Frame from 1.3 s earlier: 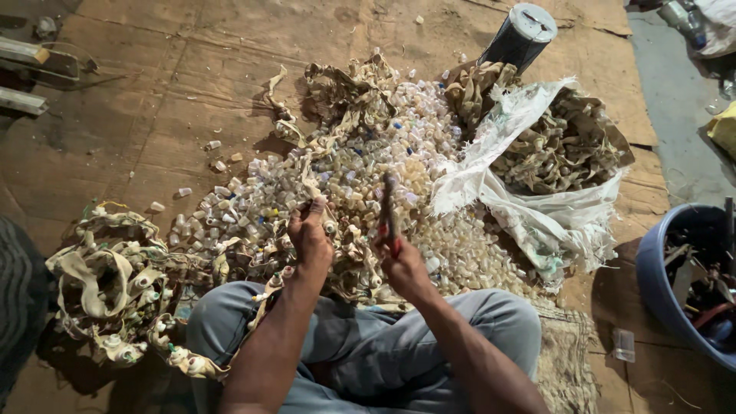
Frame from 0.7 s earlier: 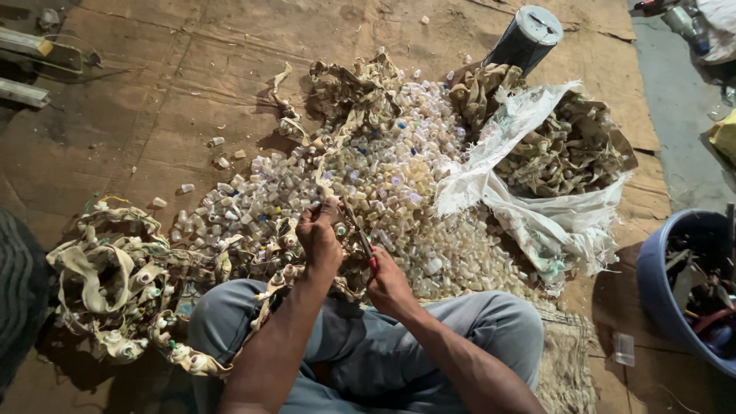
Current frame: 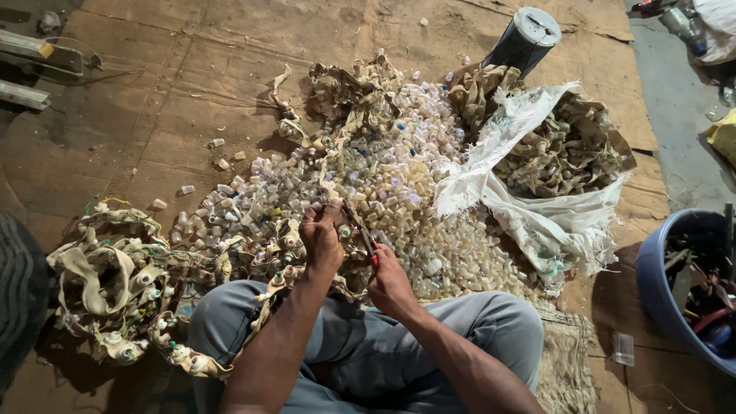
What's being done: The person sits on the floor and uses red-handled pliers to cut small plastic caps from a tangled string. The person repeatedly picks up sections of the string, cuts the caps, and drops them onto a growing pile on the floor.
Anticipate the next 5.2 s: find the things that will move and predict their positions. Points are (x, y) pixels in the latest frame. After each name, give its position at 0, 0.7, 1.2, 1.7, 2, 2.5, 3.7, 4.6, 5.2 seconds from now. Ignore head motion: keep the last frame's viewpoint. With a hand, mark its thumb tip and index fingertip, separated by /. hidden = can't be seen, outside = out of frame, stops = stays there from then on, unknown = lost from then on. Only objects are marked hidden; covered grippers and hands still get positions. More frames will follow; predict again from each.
red-handled pliers: (363, 236) (369, 237) (368, 234) (364, 243) (366, 240) (380, 228) (402, 219) (381, 227) (370, 238)
left hand: (334, 202)/(329, 207) (347, 205)/(340, 210) (344, 206)/(338, 212) (329, 198)/(324, 202) (332, 199)/(328, 204) (338, 212)/(337, 191) (336, 213)/(331, 195) (338, 216)/(338, 198) (339, 203)/(333, 195)
right hand: (380, 270)/(367, 251) (386, 270)/(378, 257) (361, 263)/(372, 270) (359, 259)/(361, 273) (359, 261)/(360, 266) (375, 252)/(376, 251) (390, 229)/(374, 232) (382, 265)/(373, 249) (382, 276)/(381, 238)

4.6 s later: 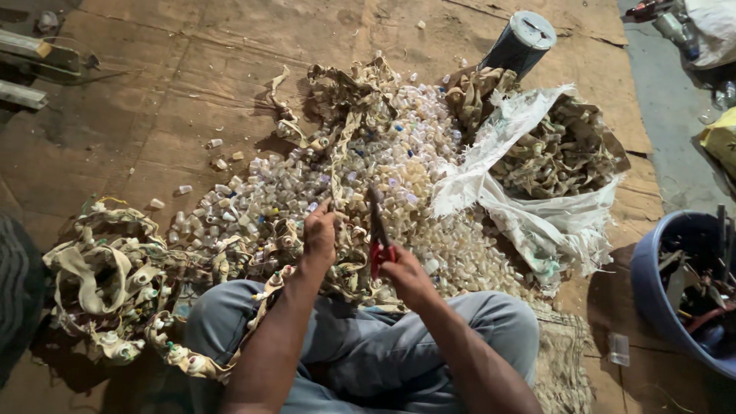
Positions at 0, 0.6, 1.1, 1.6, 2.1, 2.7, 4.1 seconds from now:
red-handled pliers: (378, 229) (367, 239) (366, 241) (366, 241) (364, 240) (361, 237) (350, 240)
left hand: (335, 217)/(335, 200) (336, 205)/(330, 196) (342, 209)/(339, 202) (344, 209)/(342, 204) (344, 208)/(340, 205) (334, 204)/(331, 202) (324, 202)/(329, 195)
right hand: (379, 266)/(370, 250) (379, 278)/(378, 239) (371, 276)/(363, 242) (364, 274)/(363, 243) (371, 279)/(362, 243) (359, 261)/(366, 267) (346, 271)/(352, 276)

